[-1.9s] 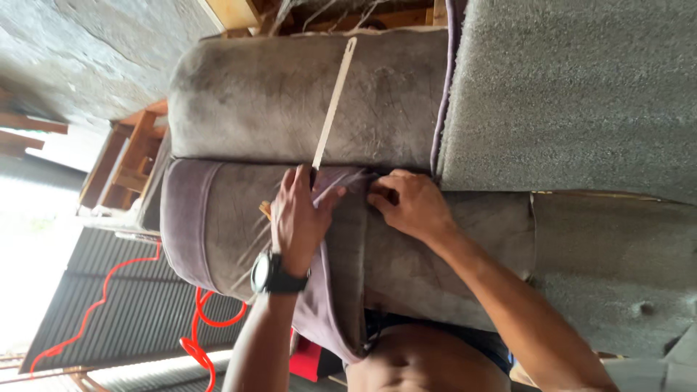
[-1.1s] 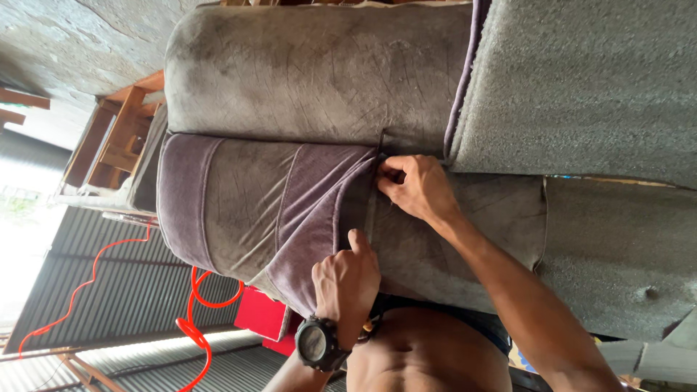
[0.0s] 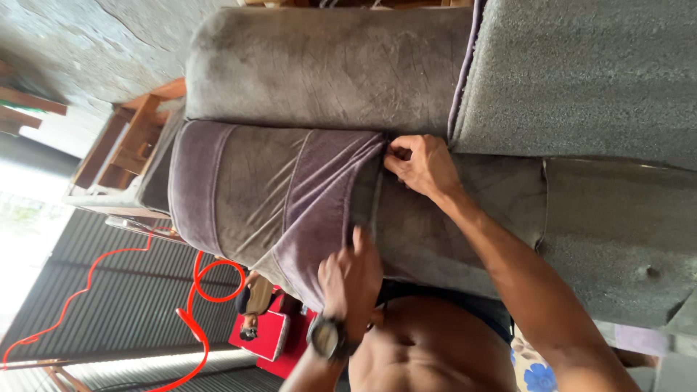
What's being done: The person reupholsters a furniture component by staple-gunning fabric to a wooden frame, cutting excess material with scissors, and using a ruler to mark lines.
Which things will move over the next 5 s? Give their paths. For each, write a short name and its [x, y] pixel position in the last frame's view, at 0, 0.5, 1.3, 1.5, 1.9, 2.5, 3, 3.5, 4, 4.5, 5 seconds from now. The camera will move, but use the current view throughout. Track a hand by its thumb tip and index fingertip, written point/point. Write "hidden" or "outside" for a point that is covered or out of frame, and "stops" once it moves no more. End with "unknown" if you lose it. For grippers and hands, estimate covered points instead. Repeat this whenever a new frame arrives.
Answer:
long metal blade with orange tie: [369, 218] [364, 268] [369, 224] [366, 272] [363, 277] [366, 227] [360, 281] [363, 270] [367, 282] [375, 233] [380, 281]
thin grey foam strip: [378, 207] [378, 209] [383, 199] [382, 203] [384, 205] [394, 193] [401, 201] [416, 178] [425, 180] [436, 202] [506, 225]
left hand: [368, 245]/[358, 236] [366, 293]/[356, 287] [368, 248]/[362, 244] [366, 288]/[353, 271] [364, 296]/[356, 292] [371, 260]/[362, 261] [362, 308]/[353, 303] [364, 298]/[354, 288] [366, 308]/[361, 304] [376, 278]/[371, 271] [373, 309]/[366, 306]
right hand: [386, 152]/[389, 150] [395, 153]/[394, 150] [391, 166]/[400, 162] [393, 167]/[404, 166] [402, 172]/[410, 168] [393, 181]/[404, 177] [415, 194]/[419, 188] [430, 172]/[428, 164] [439, 180]/[437, 175] [459, 226]/[458, 232] [530, 294]/[530, 294]

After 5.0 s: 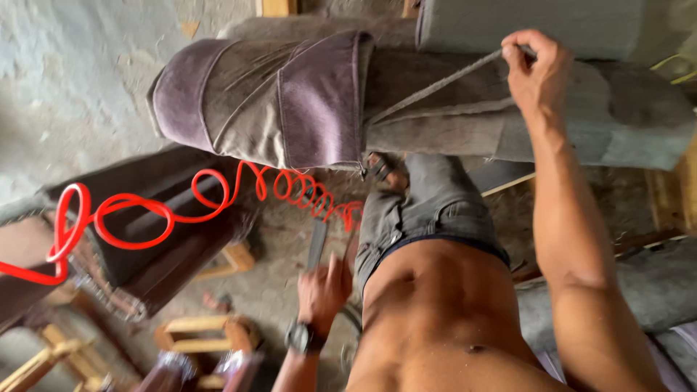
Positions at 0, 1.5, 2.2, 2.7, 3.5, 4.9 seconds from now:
long metal blade with orange tie: [351, 248] hidden [591, 150] stops
purple and grey fabric cover: [261, 100] [261, 100] [255, 115] [248, 115] [257, 100] [267, 113]
thin grey foam strip: [474, 71] [659, 126] stops
left hand: [346, 261]/[337, 251] [508, 202]/[513, 178] [323, 45]/[313, 47] [367, 60]/[352, 54] [361, 57]/[357, 53] [371, 129]/[368, 114]
right hand: [510, 41]/[511, 40] [551, 158]/[545, 128] [455, 82]/[458, 63] [368, 55]/[364, 48] [381, 58]/[365, 44] [367, 107]/[353, 103]

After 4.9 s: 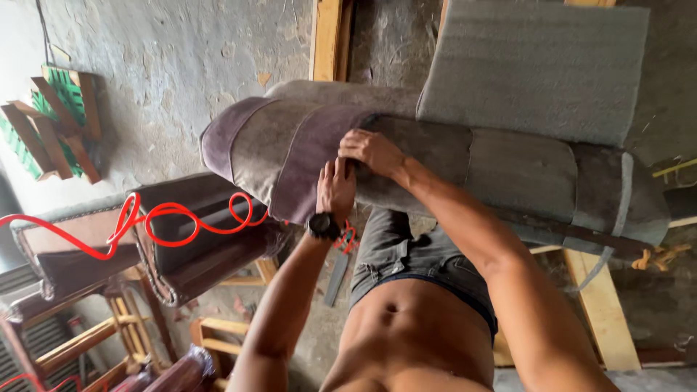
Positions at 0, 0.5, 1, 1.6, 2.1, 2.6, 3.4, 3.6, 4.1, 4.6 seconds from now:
purple and grey fabric cover: [278, 152] [261, 158] [252, 176] [273, 173] [299, 148] [278, 147] [251, 168] [219, 201] [200, 208] [185, 210]
left hand: [351, 176]/[349, 164] [341, 212]/[337, 198] [338, 240]/[352, 242] [353, 192]/[356, 194] [369, 166]/[370, 165] [360, 170]/[364, 170] [329, 229]/[336, 235] [326, 255]/[330, 253] [310, 258]/[310, 259] [307, 254]/[307, 251]
right hand: [356, 158]/[343, 153] [350, 174]/[339, 174] [351, 195]/[341, 191] [354, 196]/[340, 195] [398, 109]/[400, 106] [374, 135]/[373, 126] [343, 210]/[326, 174] [334, 206]/[326, 170] [339, 193]/[329, 168] [327, 258]/[323, 224]

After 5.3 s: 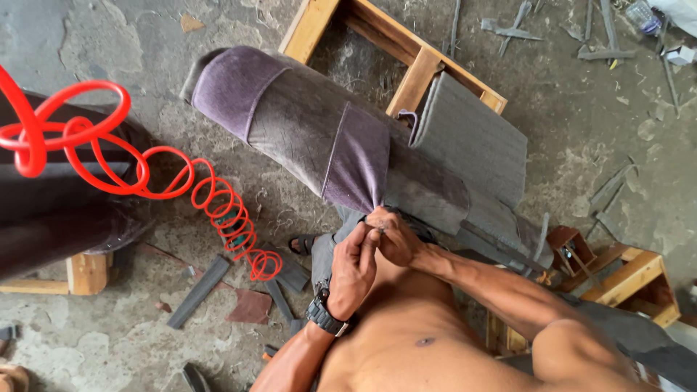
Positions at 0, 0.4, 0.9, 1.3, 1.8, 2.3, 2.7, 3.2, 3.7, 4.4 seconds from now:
purple and grey fabric cover: [296, 122] [291, 131] [302, 129] [305, 125] [300, 134] [279, 104] [267, 82] [275, 87] [268, 83] [285, 86]
grey foam padding sheet: hidden hidden hidden hidden hidden [355, 163] [355, 163] [355, 163] [326, 146] [319, 140]
left hand: [372, 231]/[370, 242] [326, 240]/[334, 253] [332, 207]/[328, 201] [333, 173]/[330, 171] [337, 179]/[322, 192] [274, 146]/[270, 140] [246, 129]/[243, 128] [235, 142]/[234, 137] [184, 79]/[180, 83] [249, 115]/[242, 95]
right hand: [367, 230]/[372, 234] [381, 198]/[374, 203] [373, 192]/[367, 199] [368, 192]/[368, 201] [385, 190]/[387, 205] [353, 66]/[342, 74] [273, 136]/[258, 112] [290, 130]/[297, 101] [359, 189]/[367, 200] [504, 258]/[509, 276]

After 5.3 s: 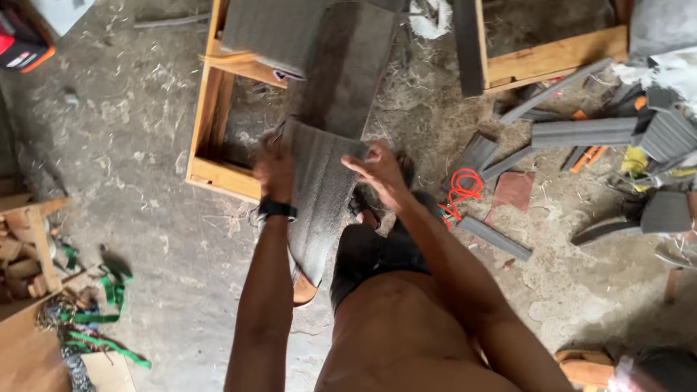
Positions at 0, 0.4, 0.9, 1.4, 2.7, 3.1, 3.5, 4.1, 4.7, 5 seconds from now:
long metal blade with orange tie: [346, 60] [325, 107] [358, 154] [361, 151] [332, 203] [324, 222] [318, 236] [316, 265] [304, 289] [312, 290]
wide grey foam offcut: hidden hidden hidden hidden [342, 189] [337, 199] [343, 197] [351, 205] stops
grey foam padding sheet: [321, 191] [329, 193] [306, 172] [314, 169] [311, 181] [309, 179] [308, 193] stops
left hand: [289, 144]/[279, 137] [312, 147]/[305, 127] [340, 185]/[330, 191] [330, 184]/[322, 188] [322, 218]/[315, 226] [304, 241]/[295, 247] [306, 246]/[299, 250] [289, 287]/[285, 288] [288, 299]/[283, 305] [295, 304]/[289, 311]
right hand: [349, 158]/[366, 144] [355, 158]/[360, 149] [350, 157]/[350, 150] [349, 158]/[349, 151] [337, 187]/[339, 178] [343, 181]/[345, 182] [351, 183]/[352, 181] [362, 186]/[364, 190] [367, 185]/[369, 185] [367, 186]/[368, 186]

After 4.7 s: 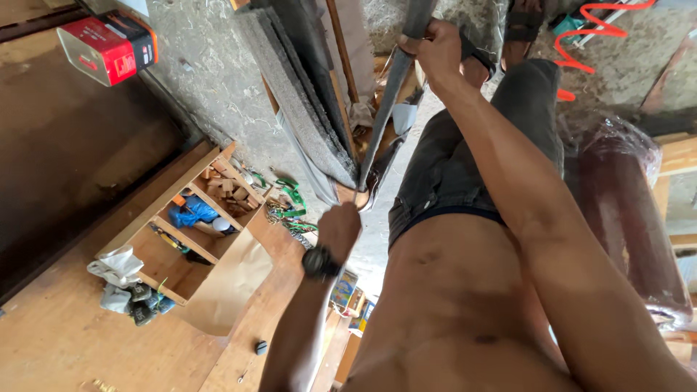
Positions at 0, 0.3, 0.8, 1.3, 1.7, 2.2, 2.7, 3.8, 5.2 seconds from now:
long metal blade with orange tie: [355, 197] [359, 198] [360, 193] [357, 203] [404, 92] outside outside outside outside
purple and grey fabric cover: [332, 187] [332, 187] [332, 187] [332, 187] [332, 187] [332, 187] [332, 187] [333, 150] [334, 137]
wide grey foam offcut: [394, 82] [396, 78] [363, 90] [484, 22] hidden hidden hidden hidden hidden
grey foam padding sheet: [300, 103] [300, 103] [300, 103] [300, 103] [300, 103] [279, 87] [267, 102] [226, 78] [226, 78]
left hand: [353, 204]/[351, 210] [357, 210]/[354, 216] [361, 214]/[358, 221] [358, 220]/[356, 228] [408, 155]/[393, 142] [324, 58]/[252, 45] [313, 62]/[268, 37] [307, 18]/[313, 38] [266, 4]/[262, 4]
right hand: [403, 37]/[408, 35] [408, 36]/[413, 35] [363, 155]/[364, 147] [403, 114]/[405, 112] [399, 114]/[392, 99] outside outside outside/[273, 4] [304, 7]/[306, 15]

